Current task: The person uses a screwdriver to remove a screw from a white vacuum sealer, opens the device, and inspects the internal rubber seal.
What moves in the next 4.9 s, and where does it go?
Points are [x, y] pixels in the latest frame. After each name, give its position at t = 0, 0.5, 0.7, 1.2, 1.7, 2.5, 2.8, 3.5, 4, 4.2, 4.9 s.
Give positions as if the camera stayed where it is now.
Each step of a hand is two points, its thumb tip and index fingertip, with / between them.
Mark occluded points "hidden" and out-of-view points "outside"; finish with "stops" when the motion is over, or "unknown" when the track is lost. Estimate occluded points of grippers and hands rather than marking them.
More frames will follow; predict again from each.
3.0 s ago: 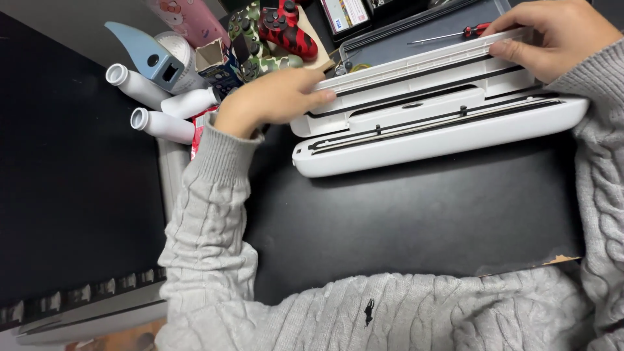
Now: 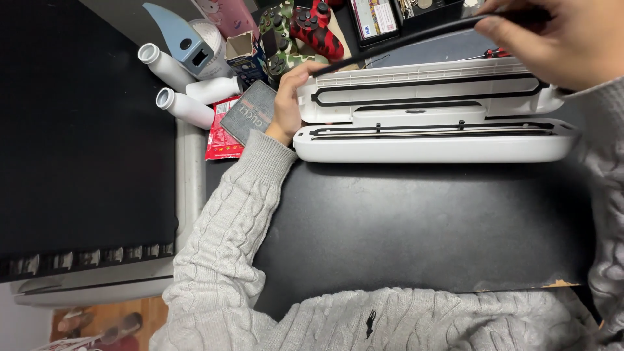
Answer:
black rubber seal strip: [424, 36] [420, 61] [421, 64] [421, 71] [423, 71] [424, 70] [426, 67] [421, 72] [421, 75] stops
left hand: [306, 74]/[335, 69] [315, 81]/[336, 69] [319, 77]/[336, 68] [322, 77]/[336, 69] [321, 77]/[335, 69] [328, 78]/[339, 67] [331, 77]/[342, 64] [311, 90]/[350, 79] [315, 95]/[346, 93] [316, 98]/[343, 96] [321, 94]/[325, 103]
right hand: [483, 18]/[487, 14] [466, 55]/[472, 51] [464, 61]/[470, 56] [463, 65]/[471, 60] [464, 63]/[474, 57] [464, 64]/[469, 59] [468, 59]/[472, 53] [464, 61]/[472, 54] [462, 63]/[468, 57] stops

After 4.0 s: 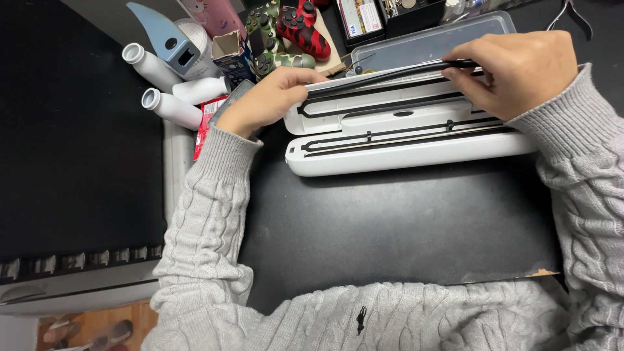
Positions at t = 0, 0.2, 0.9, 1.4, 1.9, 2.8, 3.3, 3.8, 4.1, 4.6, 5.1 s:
black rubber seal strip: [406, 74] [405, 76] [404, 76] [403, 76] [403, 79] [403, 78] [402, 78] [402, 80] [402, 82] [399, 84] [397, 85]
left hand: [303, 95]/[334, 93] [304, 98]/[330, 96] [308, 94]/[313, 102] [319, 93]/[330, 93] [326, 98]/[340, 94] [324, 92]/[333, 94] [333, 89]/[345, 91] [337, 96]/[347, 91] [337, 98]/[354, 87] [324, 107]/[285, 108] [308, 113]/[281, 123]
right hand: [445, 62]/[451, 56] [445, 62]/[450, 57] [444, 64]/[448, 59] [443, 65]/[446, 58] [441, 65]/[447, 59] [441, 66]/[447, 59] [440, 67]/[444, 60] [439, 67]/[444, 60] [439, 67]/[445, 61] [437, 69]/[442, 65] [436, 73]/[439, 67]

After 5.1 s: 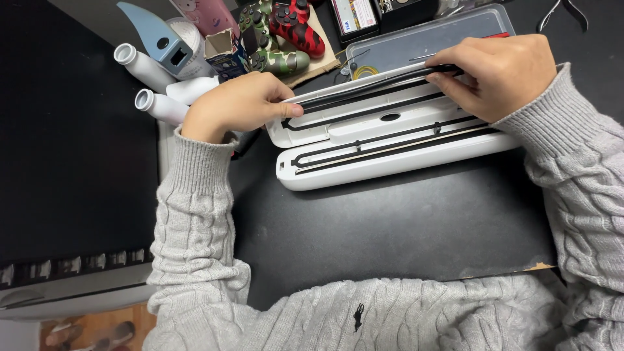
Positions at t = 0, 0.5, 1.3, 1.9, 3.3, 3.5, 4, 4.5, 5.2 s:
left hand: [302, 111]/[276, 123] [323, 98]/[316, 105] [333, 97]/[322, 101] [337, 93]/[329, 103] [320, 99]/[331, 107] [311, 108]/[279, 112] [309, 106]/[280, 109] [302, 122]/[262, 102] [310, 111]/[267, 107]

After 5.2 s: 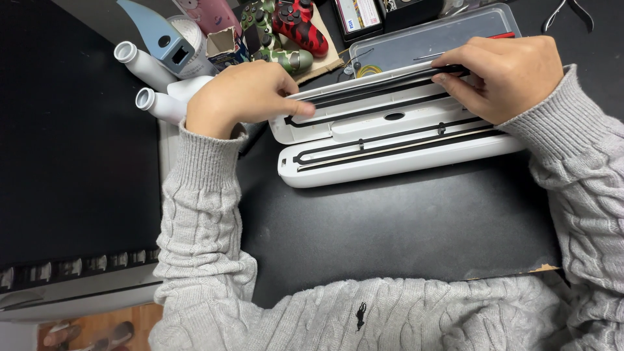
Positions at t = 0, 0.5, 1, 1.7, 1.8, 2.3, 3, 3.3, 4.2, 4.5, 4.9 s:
left hand: [314, 110]/[270, 106] [339, 92]/[325, 95] [340, 94]/[331, 99] [354, 86]/[358, 85] [355, 88]/[358, 86] [357, 86]/[353, 89] [320, 100]/[290, 113] [313, 102]/[279, 113] [371, 84]/[360, 89] stops

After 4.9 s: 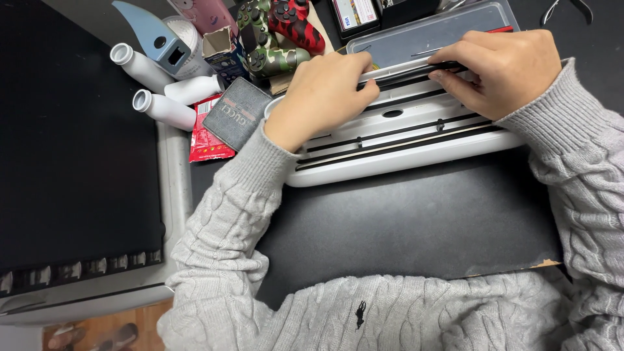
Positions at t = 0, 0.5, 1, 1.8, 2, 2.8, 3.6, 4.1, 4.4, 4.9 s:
black rubber seal strip: [395, 78] [396, 77] [399, 78] [410, 76] [410, 76] [405, 78] stops
left hand: [368, 81]/[356, 86] [379, 79]/[373, 85] [384, 78]/[387, 80] [404, 72]/[390, 82] [407, 73]/[390, 80] [409, 78]/[390, 79] stops
right hand: [434, 65]/[438, 59] [434, 64]/[439, 58] [430, 70]/[437, 62] [432, 67]/[435, 64] [432, 67]/[437, 63] [416, 69]/[430, 68] [419, 67]/[440, 69] [429, 63]/[441, 67] [426, 62]/[461, 63] [440, 62]/[447, 64]

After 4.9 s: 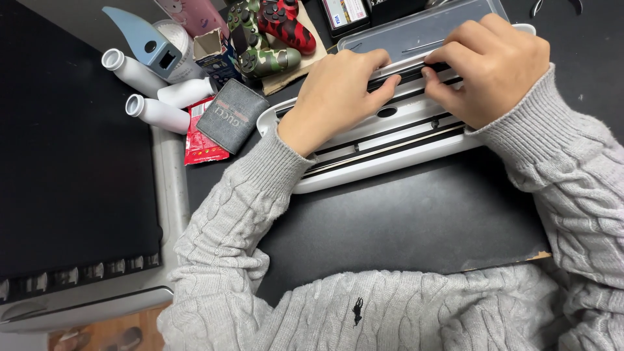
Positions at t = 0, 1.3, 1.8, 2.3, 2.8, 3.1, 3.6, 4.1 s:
right hand: [427, 59]/[434, 61] [438, 53]/[455, 53] [447, 51]/[484, 27] [466, 52]/[469, 39] [476, 48]/[471, 36] [484, 40]/[474, 32] [510, 42]/[476, 32] [519, 42]/[477, 33]

